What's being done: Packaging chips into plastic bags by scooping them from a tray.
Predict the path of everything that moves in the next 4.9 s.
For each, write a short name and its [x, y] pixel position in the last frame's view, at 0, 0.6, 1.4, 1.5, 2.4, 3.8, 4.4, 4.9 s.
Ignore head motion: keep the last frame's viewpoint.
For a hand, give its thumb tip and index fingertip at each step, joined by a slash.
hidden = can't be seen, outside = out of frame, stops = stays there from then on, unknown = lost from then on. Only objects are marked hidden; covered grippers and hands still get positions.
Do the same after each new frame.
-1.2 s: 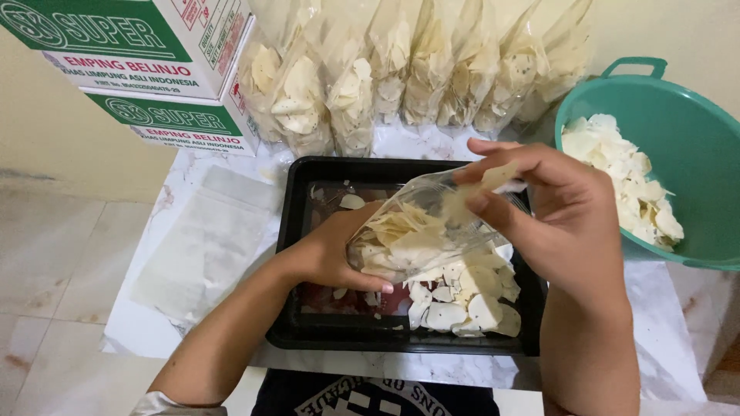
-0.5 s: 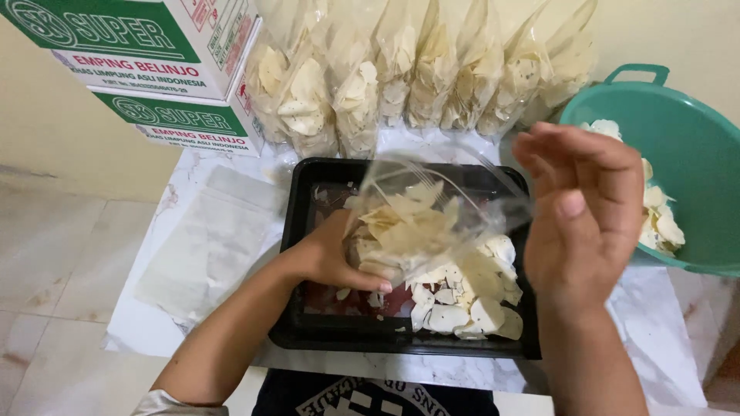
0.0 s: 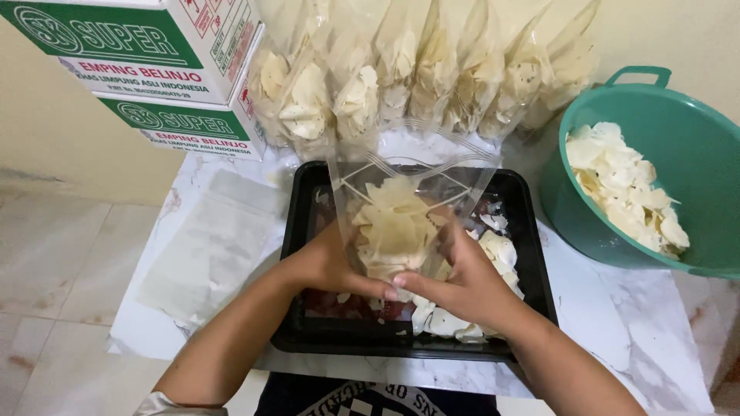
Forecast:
clear plastic zip bag with chips: [399, 214] [410, 246] [366, 189] [366, 188] [373, 193] [422, 241] stops
handful of pale chips: hidden hidden [433, 246] [433, 251] [409, 265] [495, 206] [489, 198] [448, 214]
left hand: [391, 307]/[402, 220] [396, 311]/[407, 214] [390, 253]/[376, 193] [391, 251]/[375, 190] [390, 257]/[384, 206] [383, 303]/[402, 227] [385, 306]/[405, 225] [385, 305]/[404, 220]
right hand: [397, 284]/[413, 202] [392, 306]/[394, 214] [440, 256]/[435, 225] [462, 250]/[450, 226] [427, 283]/[408, 248] [471, 202]/[470, 187] [477, 200]/[491, 194] [463, 204]/[473, 183]

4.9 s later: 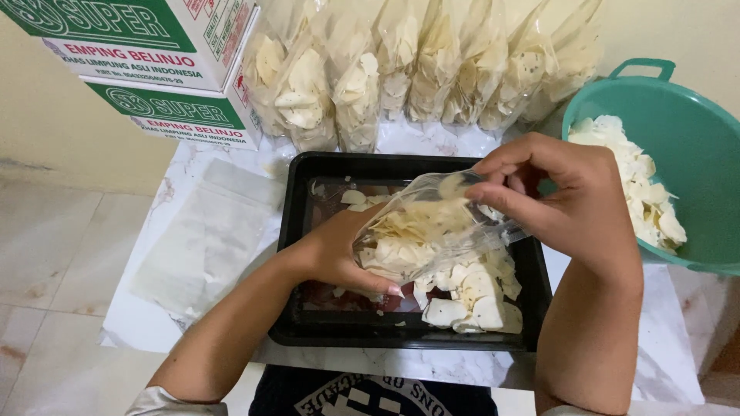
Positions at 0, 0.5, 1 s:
clear plastic zip bag with chips: [425, 229] [392, 216] [427, 217]
left hand: [386, 294]/[406, 208] [398, 276]/[405, 197] [398, 292]/[402, 187]
right hand: [469, 192]/[481, 171] [377, 289]/[391, 179] [426, 226]/[427, 179]

